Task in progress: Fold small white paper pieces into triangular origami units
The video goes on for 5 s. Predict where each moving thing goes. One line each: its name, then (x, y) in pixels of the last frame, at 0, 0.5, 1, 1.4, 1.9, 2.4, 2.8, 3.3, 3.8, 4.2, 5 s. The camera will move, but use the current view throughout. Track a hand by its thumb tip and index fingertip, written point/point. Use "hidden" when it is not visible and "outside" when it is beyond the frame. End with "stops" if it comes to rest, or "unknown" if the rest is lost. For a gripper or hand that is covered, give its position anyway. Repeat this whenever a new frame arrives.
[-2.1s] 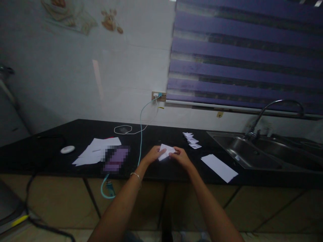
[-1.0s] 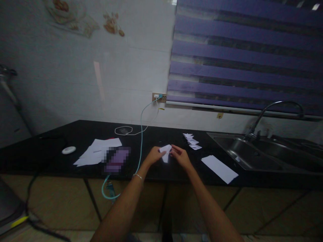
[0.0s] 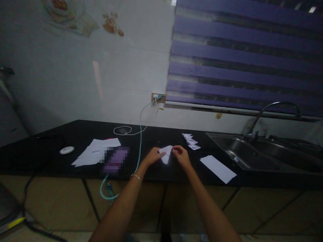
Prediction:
left hand: (167, 153)/(166, 156) (167, 154)/(165, 157) (167, 154)/(166, 156) (167, 155)/(166, 158) (167, 153)/(165, 157) (168, 152)/(167, 157) (167, 153)/(166, 155) (168, 155)/(168, 156) (167, 153)/(168, 149) (166, 152)/(166, 149) (166, 152)/(166, 146)
right hand: (173, 150)/(173, 149) (173, 150)/(174, 148) (172, 151)/(173, 149) (171, 151)/(172, 151) (170, 152)/(170, 154) (169, 152)/(170, 154) (168, 154)/(171, 154) (169, 154)/(171, 152) (169, 153)/(168, 153) stops

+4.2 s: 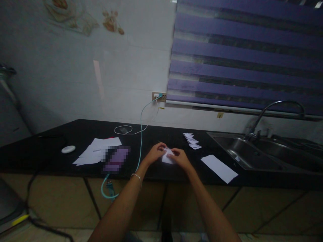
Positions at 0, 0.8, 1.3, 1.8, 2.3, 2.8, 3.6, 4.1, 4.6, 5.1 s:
right hand: (168, 155)/(168, 153) (170, 153)/(169, 153) (169, 155)/(168, 154) (169, 154)/(170, 152) (170, 154)/(170, 152) (170, 152)/(171, 150) (173, 151)/(172, 148) (171, 153)/(171, 150) stops

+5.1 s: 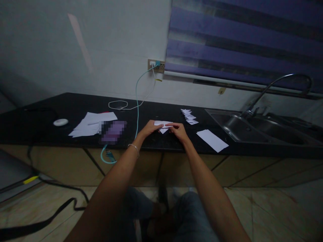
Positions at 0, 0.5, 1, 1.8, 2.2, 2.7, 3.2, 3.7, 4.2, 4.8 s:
right hand: (170, 128)/(166, 125) (168, 125)/(168, 125) (166, 127)/(167, 130) (171, 122)/(169, 124) (172, 121)/(170, 124) (171, 122)/(170, 123) (171, 121)/(169, 121) (171, 122)/(169, 124) (171, 122)/(170, 124) (169, 124)/(168, 126)

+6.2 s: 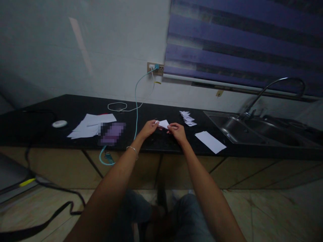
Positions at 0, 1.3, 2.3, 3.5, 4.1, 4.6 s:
left hand: (162, 122)/(161, 125) (155, 118)/(161, 131) (164, 127)/(160, 133) (159, 125)/(158, 124) (159, 127)/(159, 127) (161, 128)/(160, 128)
right hand: (167, 126)/(168, 126) (166, 127)/(166, 128) (166, 128)/(166, 130) (164, 131)/(162, 130) stops

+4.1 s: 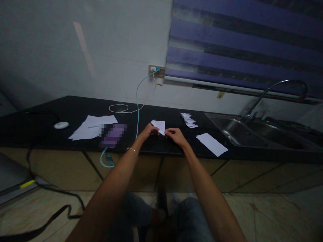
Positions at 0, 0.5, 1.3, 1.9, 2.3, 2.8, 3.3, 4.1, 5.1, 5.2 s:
left hand: (160, 129)/(160, 129) (162, 130)/(161, 129) (165, 131)/(163, 131) (163, 130)/(162, 131) (164, 132)/(163, 133) (163, 125)/(162, 131) (160, 122)/(159, 129) (161, 126)/(161, 130) (164, 130)/(163, 133) (164, 131)/(163, 133)
right hand: (165, 133)/(164, 134) (165, 133)/(164, 133) (167, 129)/(168, 129) (166, 131)/(165, 130) (165, 132)/(164, 133) (166, 131)/(167, 134) (165, 132)/(164, 138) (166, 130)/(165, 136) (168, 129)/(167, 133) (168, 129)/(167, 133)

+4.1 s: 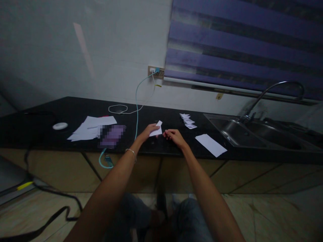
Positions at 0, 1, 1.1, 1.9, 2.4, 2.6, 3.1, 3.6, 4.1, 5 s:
small folded white paper: (157, 130) (162, 132) (161, 133) (161, 138) (159, 139) (160, 139) (159, 138) (160, 138) (162, 140) (160, 134)
left hand: (160, 127)/(160, 131) (163, 131)/(162, 133) (163, 131)/(162, 134) (165, 134)/(162, 136) (165, 132)/(161, 137) (166, 133)/(163, 137) (164, 131)/(162, 135) (165, 132)/(163, 136) (164, 132)/(163, 135) (164, 129)/(162, 131)
right hand: (166, 131)/(164, 136) (167, 130)/(166, 134) (167, 130)/(166, 134) (166, 133)/(165, 134) (165, 134)/(164, 136) (164, 134)/(164, 136) (165, 132)/(165, 133) (165, 133)/(163, 135) (165, 134)/(164, 137) (162, 137)/(163, 139)

